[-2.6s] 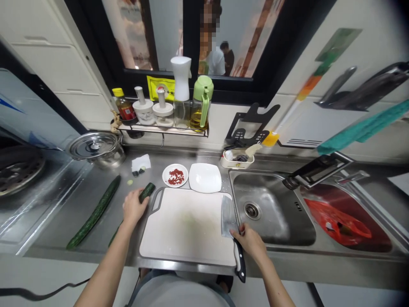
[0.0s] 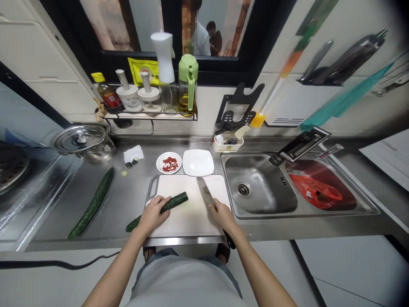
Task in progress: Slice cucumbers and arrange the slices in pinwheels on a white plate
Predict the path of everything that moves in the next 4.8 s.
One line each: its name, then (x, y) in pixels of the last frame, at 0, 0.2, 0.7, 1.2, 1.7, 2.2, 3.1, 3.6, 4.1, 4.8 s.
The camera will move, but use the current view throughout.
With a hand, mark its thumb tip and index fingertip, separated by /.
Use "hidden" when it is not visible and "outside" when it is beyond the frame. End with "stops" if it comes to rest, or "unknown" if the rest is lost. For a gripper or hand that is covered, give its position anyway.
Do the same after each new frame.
black-handled kitchen knife: (212, 206) (204, 205) (198, 206) (197, 204) (195, 204) (194, 203) (201, 218) (196, 209) (198, 213) (195, 210)
left hand: (167, 210)/(172, 198) (168, 210)/(175, 196) (180, 204)/(183, 196) (180, 205)/(186, 197) stops
right hand: (211, 205)/(210, 205) (205, 205)/(204, 205) (199, 207)/(199, 207) (199, 206)/(198, 204) (197, 205)/(198, 205) (197, 207)/(197, 207) (205, 221)/(203, 220) (199, 214)/(198, 214) (202, 218)/(200, 217) (198, 214)/(197, 214)

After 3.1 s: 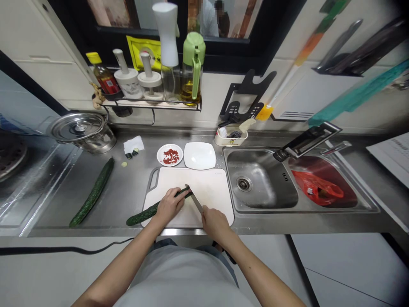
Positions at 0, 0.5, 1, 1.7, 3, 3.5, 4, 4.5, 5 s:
black-handled kitchen knife: (202, 211) (197, 202) (199, 206) (196, 202) (195, 201) (192, 195) (196, 205) (194, 200) (191, 192)
right hand: (205, 214)/(203, 213) (200, 207)/(198, 207) (202, 211)/(201, 210) (199, 207)/(198, 206) (198, 205)/(196, 205) (194, 199)/(193, 199) (199, 209)/(198, 208) (196, 204)/(195, 204) (192, 195)/(191, 195)

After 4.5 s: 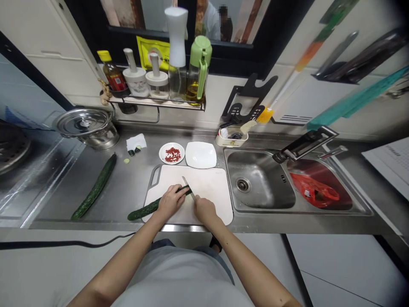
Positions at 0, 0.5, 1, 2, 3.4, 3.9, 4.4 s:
black-handled kitchen knife: (195, 198) (192, 190) (199, 205) (205, 203) (211, 199) (216, 198) (217, 199)
thin cucumber slice: hidden hidden hidden hidden (182, 179) (167, 170) (167, 170)
left hand: (184, 195)/(190, 188) (184, 195)/(189, 188) (184, 195)/(189, 189) (181, 191)/(183, 185) (178, 179)/(178, 178) (163, 170)/(163, 168) (168, 170)/(166, 169)
right hand: (197, 201)/(196, 202) (193, 193)/(192, 193) (201, 209)/(200, 208) (209, 206)/(207, 204) (217, 204)/(212, 192) (220, 202)/(217, 192) (219, 202)/(218, 193)

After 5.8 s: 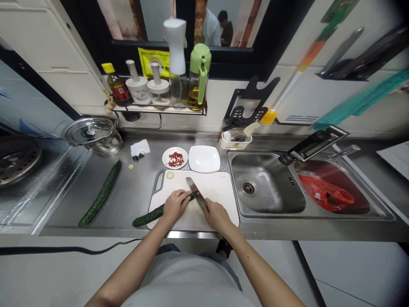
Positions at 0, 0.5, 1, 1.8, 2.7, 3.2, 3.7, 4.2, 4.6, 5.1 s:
black-handled kitchen knife: (204, 205) (202, 204) (204, 208) (205, 211) (206, 214) (201, 205) (205, 214) (200, 206) (198, 203) (203, 214)
right hand: (206, 205)/(204, 206) (205, 207)/(204, 206) (207, 211)/(205, 211) (208, 213)/(206, 214) (209, 218)/(207, 217) (204, 210)/(202, 210) (209, 218)/(206, 218) (203, 209)/(201, 209) (201, 207)/(200, 207) (207, 217)/(204, 216)

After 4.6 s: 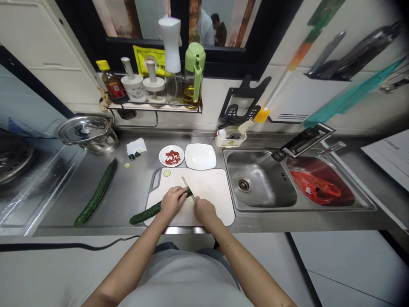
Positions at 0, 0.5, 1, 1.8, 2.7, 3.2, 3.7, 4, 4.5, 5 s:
black-handled kitchen knife: (195, 199) (200, 209) (196, 201) (200, 208) (200, 206) (204, 202) (209, 201) (210, 201) (213, 201) (216, 200)
thin cucumber slice: hidden hidden hidden hidden hidden hidden (189, 188) (189, 190) (188, 189) (170, 173)
left hand: (186, 193)/(188, 189) (186, 193)/(188, 189) (186, 193)/(188, 189) (186, 193)/(188, 189) (186, 192)/(187, 188) (185, 192)/(185, 188) (181, 185)/(180, 180) (187, 191)/(188, 186) (184, 188)/(185, 187) (166, 174)/(167, 171)
right hand: (198, 203)/(196, 203) (203, 212)/(201, 211) (199, 205)/(197, 205) (203, 213)/(202, 212) (202, 209)/(200, 209) (206, 206)/(205, 204) (212, 206)/(209, 195) (213, 208)/(210, 194) (215, 208)/(213, 195) (219, 205)/(217, 195)

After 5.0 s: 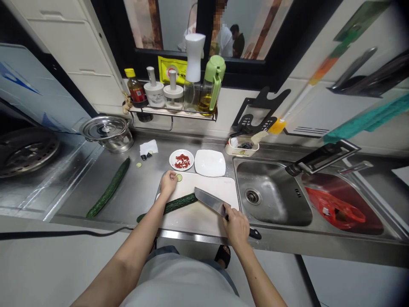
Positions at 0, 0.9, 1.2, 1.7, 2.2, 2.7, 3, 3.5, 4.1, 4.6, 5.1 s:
black-handled kitchen knife: (223, 210) (224, 209) (224, 208) (222, 208) (216, 202) (209, 207) (209, 207) (206, 208) (204, 208) (204, 211) (207, 218)
left hand: (175, 178)/(176, 175) (179, 177)/(178, 176) (177, 179)/(178, 176) (177, 178)/(176, 176) (184, 192)/(184, 190) (190, 201)/(188, 193) (183, 204)/(188, 195) (188, 202)/(191, 195) stops
right hand: (226, 215)/(224, 204) (226, 215)/(224, 205) (225, 214)/(224, 205) (224, 211)/(222, 206) (215, 203)/(213, 205) (209, 207)/(208, 209) (210, 208)/(209, 210) (208, 210)/(208, 211) (207, 212)/(206, 212) (206, 216)/(205, 216) (211, 223)/(208, 223)

